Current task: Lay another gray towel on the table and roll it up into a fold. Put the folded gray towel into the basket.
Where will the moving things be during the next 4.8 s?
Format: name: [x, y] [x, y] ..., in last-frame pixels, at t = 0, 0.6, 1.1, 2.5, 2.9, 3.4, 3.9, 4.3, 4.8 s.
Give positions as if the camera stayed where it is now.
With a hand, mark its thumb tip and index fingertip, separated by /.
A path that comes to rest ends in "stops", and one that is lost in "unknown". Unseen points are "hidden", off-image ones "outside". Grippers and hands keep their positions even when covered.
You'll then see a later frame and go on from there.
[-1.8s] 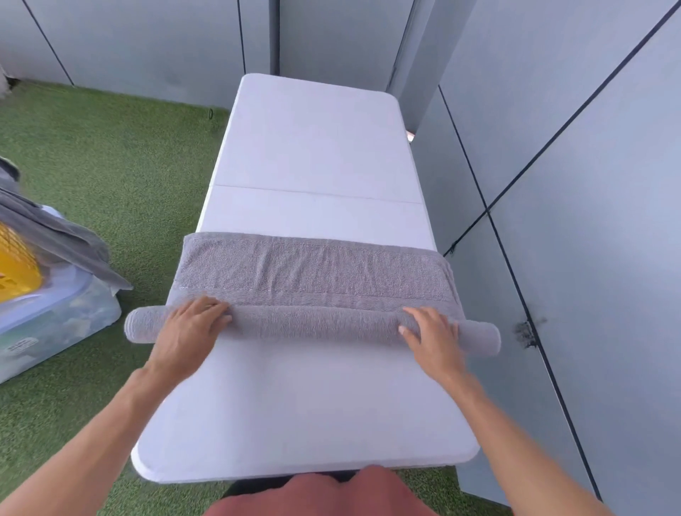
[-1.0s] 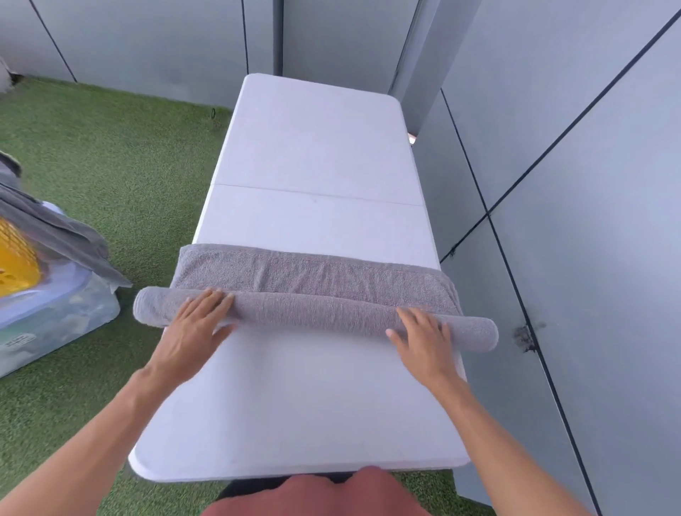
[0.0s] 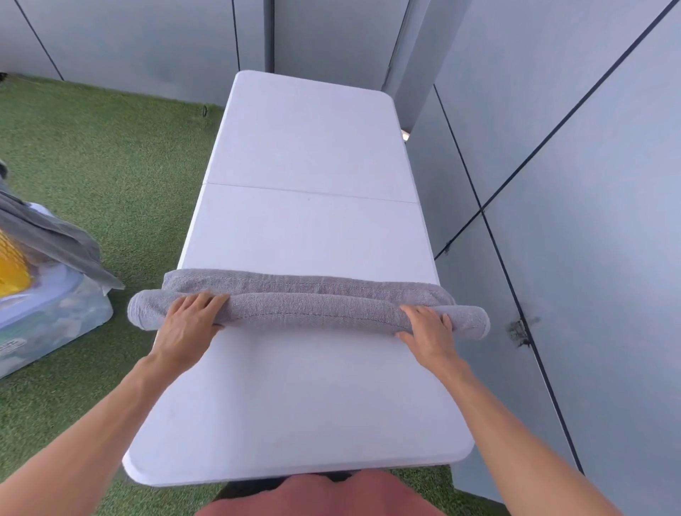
gray towel: [311, 305] [310, 317] [313, 268] [328, 320] [256, 320] outside outside outside outside
left hand: [218, 333]/[223, 300] [213, 348]/[217, 302] [287, 322]/[263, 322] [321, 355]/[302, 356] [256, 338]/[227, 350] outside outside outside outside
right hand: [398, 331]/[401, 306] [406, 337]/[413, 307] [361, 309]/[374, 316] [297, 388]/[357, 322] [263, 370]/[304, 314] outside outside outside outside

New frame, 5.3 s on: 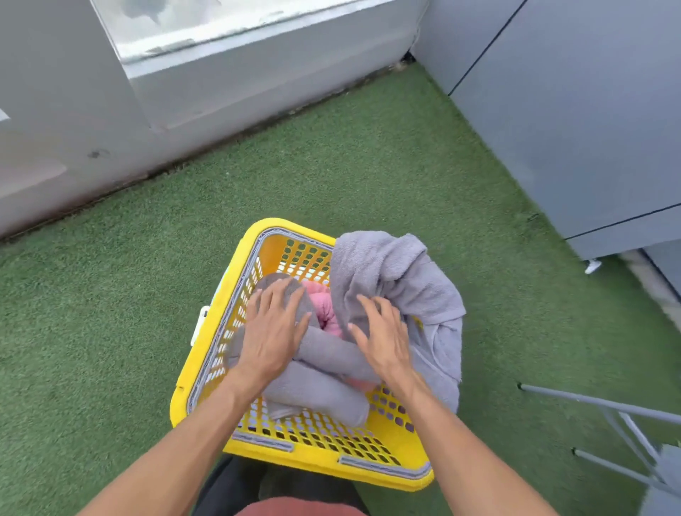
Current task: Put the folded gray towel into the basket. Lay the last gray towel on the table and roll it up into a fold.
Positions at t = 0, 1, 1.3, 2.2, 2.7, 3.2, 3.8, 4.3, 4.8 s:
light gray towel: [404, 298] [446, 317] [595, 297] outside outside outside outside outside outside
left hand: [307, 314]/[299, 290] [551, 233]/[546, 237] outside outside outside outside outside outside outside
right hand: [350, 325]/[360, 295] [572, 248]/[560, 251] outside outside outside outside outside outside outside

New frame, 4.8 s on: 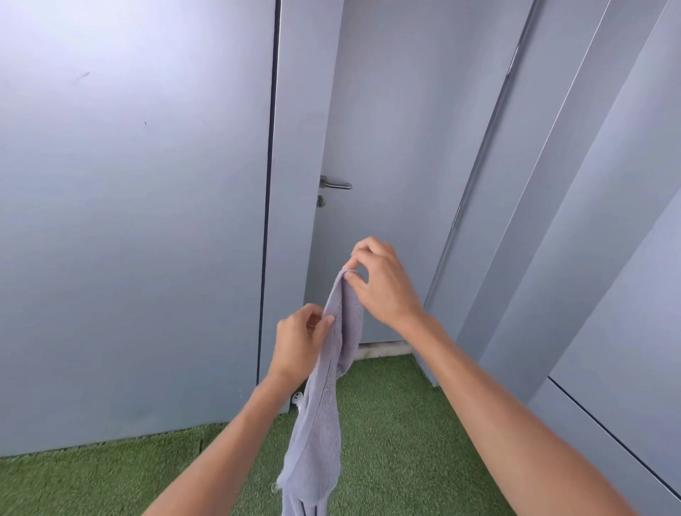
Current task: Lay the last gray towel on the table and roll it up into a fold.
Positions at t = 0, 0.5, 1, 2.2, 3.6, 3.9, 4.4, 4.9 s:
light gray towel: [319, 404] [365, 366] [366, 376] [379, 430] outside outside outside outside
left hand: [330, 315]/[326, 327] [353, 294]/[339, 315] [371, 290]/[359, 302] [389, 354]/[381, 359] outside outside outside unknown
right hand: [349, 272]/[349, 272] [420, 254]/[424, 256] [376, 295]/[382, 294] [449, 390]/[454, 397] outside outside outside outside

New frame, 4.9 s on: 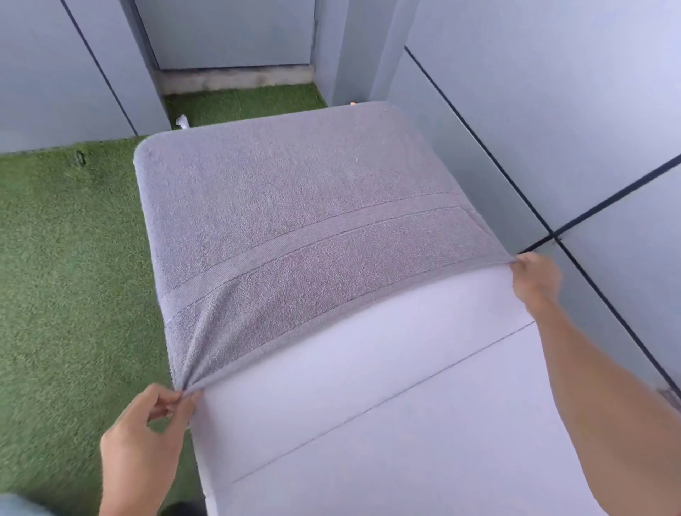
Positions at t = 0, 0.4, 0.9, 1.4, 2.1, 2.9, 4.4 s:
light gray towel: [314, 223] [356, 319] outside outside outside outside outside
left hand: [196, 400]/[186, 415] outside outside outside outside outside outside
right hand: [517, 263]/[513, 265] [591, 374]/[583, 368] outside outside outside outside outside

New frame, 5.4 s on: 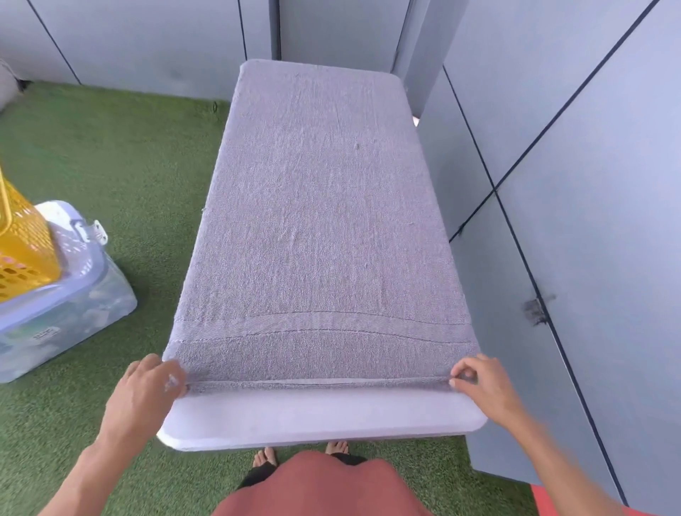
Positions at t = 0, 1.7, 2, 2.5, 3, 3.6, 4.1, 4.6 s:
left hand: [177, 388]/[182, 385] [170, 404]/[178, 381] [168, 401]/[182, 398] [175, 416]/[183, 388] [166, 406]/[184, 380] [186, 374]/[177, 372] [174, 394]/[183, 367] [178, 386]/[184, 374]
right hand: [451, 386]/[455, 382] [472, 396]/[466, 381] [477, 394]/[468, 393] [469, 398]/[465, 384] [475, 400]/[469, 376] [469, 374]/[466, 368] [463, 382]/[454, 361] [468, 381]/[461, 369]

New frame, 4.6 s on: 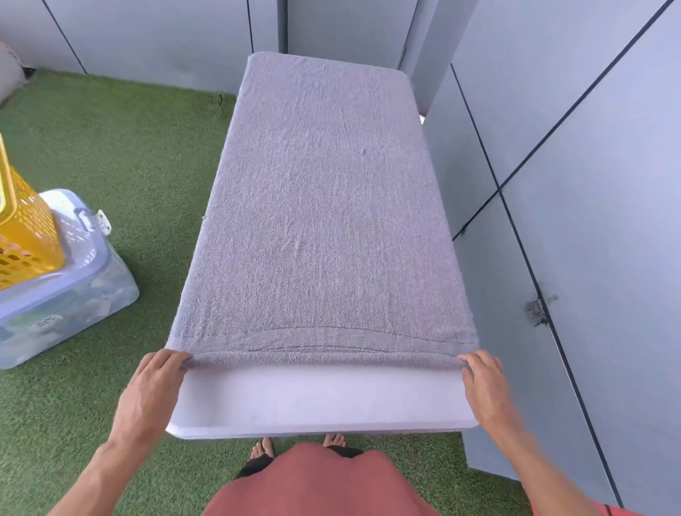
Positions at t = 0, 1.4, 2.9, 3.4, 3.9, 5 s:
left hand: [181, 375]/[187, 363] [174, 358]/[188, 344] [186, 347]/[190, 339] [183, 352]/[192, 342] [183, 347]/[188, 339] [192, 363]/[197, 336]
right hand: [469, 378]/[462, 367] [473, 364]/[461, 350] [467, 362]/[461, 355] [468, 360]/[464, 345] [465, 354]/[461, 348] [439, 371]/[451, 350]

